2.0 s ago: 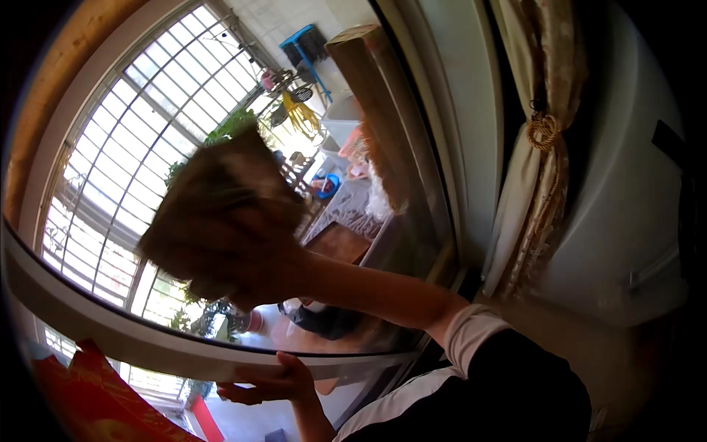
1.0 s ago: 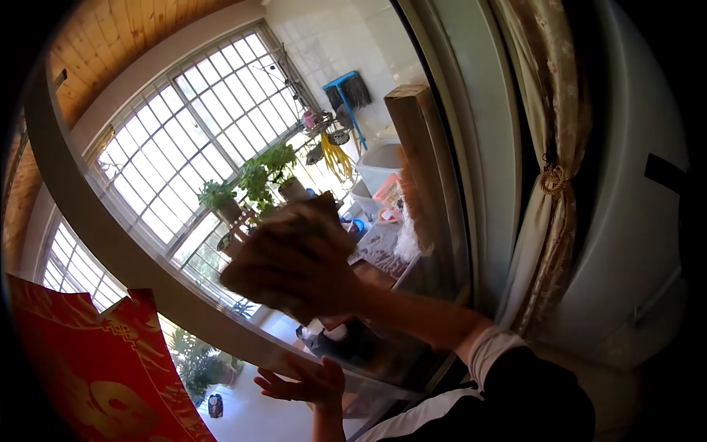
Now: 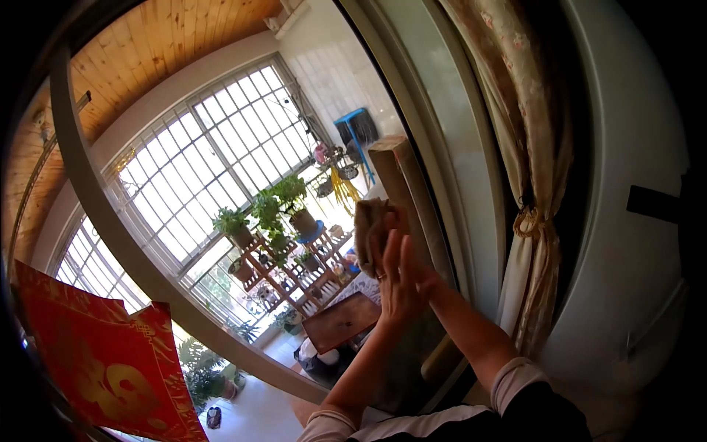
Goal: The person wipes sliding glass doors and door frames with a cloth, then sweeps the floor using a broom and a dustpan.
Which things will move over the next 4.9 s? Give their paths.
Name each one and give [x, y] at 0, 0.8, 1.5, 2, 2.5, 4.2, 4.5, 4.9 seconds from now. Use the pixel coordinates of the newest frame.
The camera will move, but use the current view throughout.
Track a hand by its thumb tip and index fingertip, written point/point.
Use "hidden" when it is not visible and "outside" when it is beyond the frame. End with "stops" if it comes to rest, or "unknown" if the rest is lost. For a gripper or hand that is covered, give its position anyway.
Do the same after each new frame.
gray-brown cleaning cloth: [373, 234] [278, 86] [405, 201] [397, 142] [434, 322] [424, 385] [442, 366] [447, 364]
left hand: [437, 272]/[403, 237] [295, 72]/[296, 62] [413, 200]/[418, 190] [418, 155]/[421, 135] [442, 312]/[444, 309] [426, 393]/[432, 387] [441, 376]/[446, 372] [448, 371]/[453, 366]
right hand: [386, 221]/[385, 211] [447, 293]/[437, 288] [471, 357]/[468, 353] [510, 410]/[511, 406] outside [437, 429]/[439, 424] [429, 428]/[431, 424] [427, 418]/[428, 414]

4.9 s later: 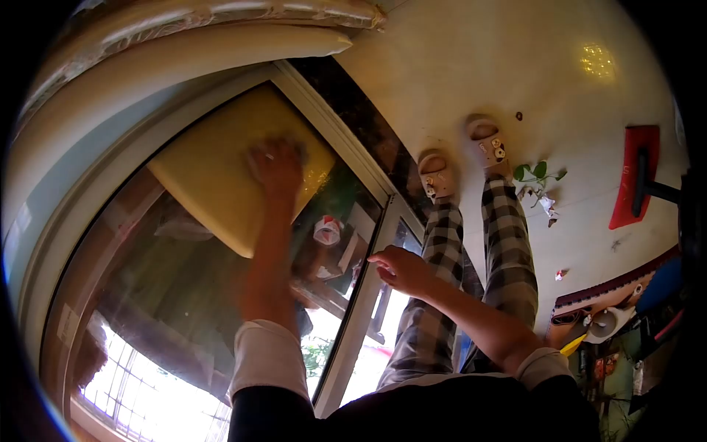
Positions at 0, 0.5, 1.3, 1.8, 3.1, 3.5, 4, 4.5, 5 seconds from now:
gray-brown cleaning cloth: [276, 157] [319, 168] [190, 148] [211, 108] [273, 83] [278, 84] [343, 155] [338, 154] [357, 172]
left hand: [293, 156]/[287, 139] [299, 155]/[316, 148] [202, 162]/[192, 138] [223, 107]/[216, 95] [273, 76]/[269, 66] [285, 75]/[280, 70] [351, 162]/[349, 159] [346, 159]/[346, 150] [365, 178]/[366, 170]
right hand: [380, 270]/[373, 259] [382, 260]/[376, 248] [369, 252]/[364, 241] [386, 254]/[380, 241] [385, 251]/[373, 240] [393, 251]/[379, 239] [392, 246]/[384, 240] [384, 252]/[377, 246] [381, 257]/[374, 252]

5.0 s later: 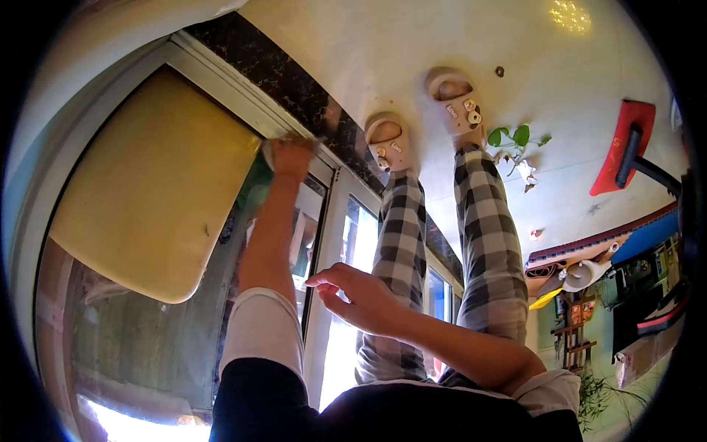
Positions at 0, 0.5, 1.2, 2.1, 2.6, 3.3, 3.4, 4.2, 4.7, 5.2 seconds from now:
gray-brown cleaning cloth: [289, 150] [330, 190] [326, 227] [341, 203] [336, 192] [341, 171] [348, 178] [376, 210] [344, 188] [335, 228]
left hand: [301, 157]/[301, 146] [341, 201]/[340, 191] [340, 232]/[340, 226] [352, 204]/[344, 195] [347, 196]/[335, 191] [348, 169]/[340, 167] [365, 181]/[356, 175] [389, 208]/[379, 199] [360, 196]/[352, 187] [350, 235]/[341, 227]
right hand: [323, 294]/[314, 283] [327, 302]/[323, 291] [413, 276]/[408, 266] [430, 292]/[427, 282] [418, 298]/[413, 289] [417, 302]/[412, 294] [416, 303]/[411, 294] [414, 303]/[408, 294] [412, 297]/[406, 291] [421, 330]/[416, 322]

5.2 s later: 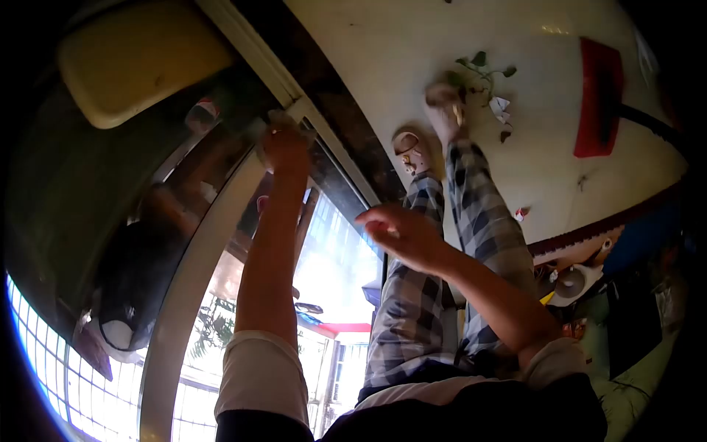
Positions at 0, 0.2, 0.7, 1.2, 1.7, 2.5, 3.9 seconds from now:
gray-brown cleaning cloth: [281, 135] [288, 126] [298, 129] [306, 112] [306, 116] [314, 124] [374, 216]
left hand: [295, 144]/[288, 138] [301, 133]/[294, 118] [317, 130]/[305, 114] [327, 109]/[317, 98] [325, 120]/[322, 103] [322, 133]/[316, 130] [385, 214]/[380, 208]
right hand: [369, 232]/[362, 222] [375, 222]/[368, 214] [404, 224]/[399, 217] [410, 228]/[403, 220] [402, 228]/[394, 219] [398, 248]/[392, 239] [408, 273]/[402, 267]

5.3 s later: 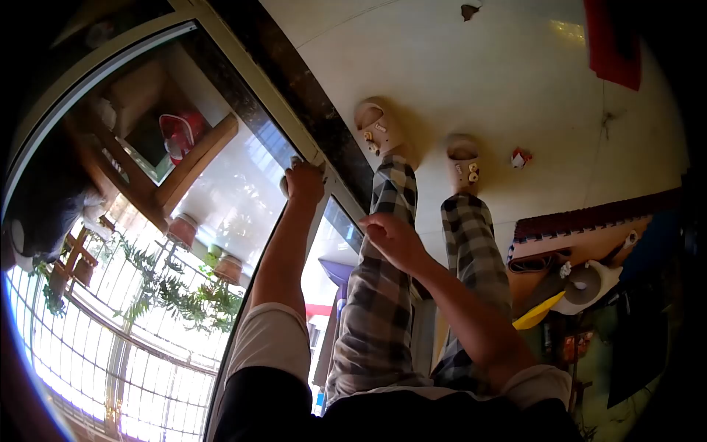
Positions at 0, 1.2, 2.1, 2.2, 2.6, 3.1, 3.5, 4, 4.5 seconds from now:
gray-brown cleaning cloth: [300, 177] [288, 183] [309, 199] [311, 213] [327, 166] [311, 205] [331, 173] [322, 208] [324, 200]
left hand: [313, 177]/[309, 167] [298, 179]/[303, 161] [321, 208]/[320, 194] [319, 221]/[318, 207] [335, 171]/[333, 162] [318, 214]/[317, 201] [343, 180]/[338, 176] [333, 213]/[331, 200] [336, 207]/[334, 195]
right hand: [367, 230]/[363, 222] [383, 269]/[376, 261] [375, 273]/[367, 266] [377, 271]/[368, 264] [380, 275]/[373, 268] stops

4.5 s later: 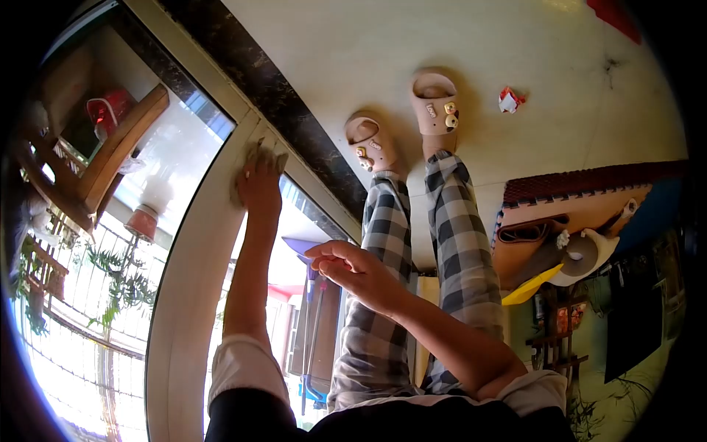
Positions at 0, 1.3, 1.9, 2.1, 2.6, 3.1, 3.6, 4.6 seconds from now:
gray-brown cleaning cloth: [258, 168] [299, 173] [300, 184] [282, 164] [174, 221] [225, 145] [176, 219] [214, 174]
left hand: [273, 174]/[271, 160] [307, 178]/[305, 164] [311, 194]/[305, 187] [297, 171]/[294, 160] [193, 239]/[179, 220] [237, 149]/[231, 138] [198, 239]/[185, 223] [225, 188]/[221, 174]
right hand: [321, 266]/[312, 257] [318, 267]/[308, 258] [311, 272]/[302, 263] [310, 265]/[301, 257] [303, 252]/[292, 243] [301, 255]/[291, 246] [300, 258]/[287, 248] [374, 261]/[361, 254]

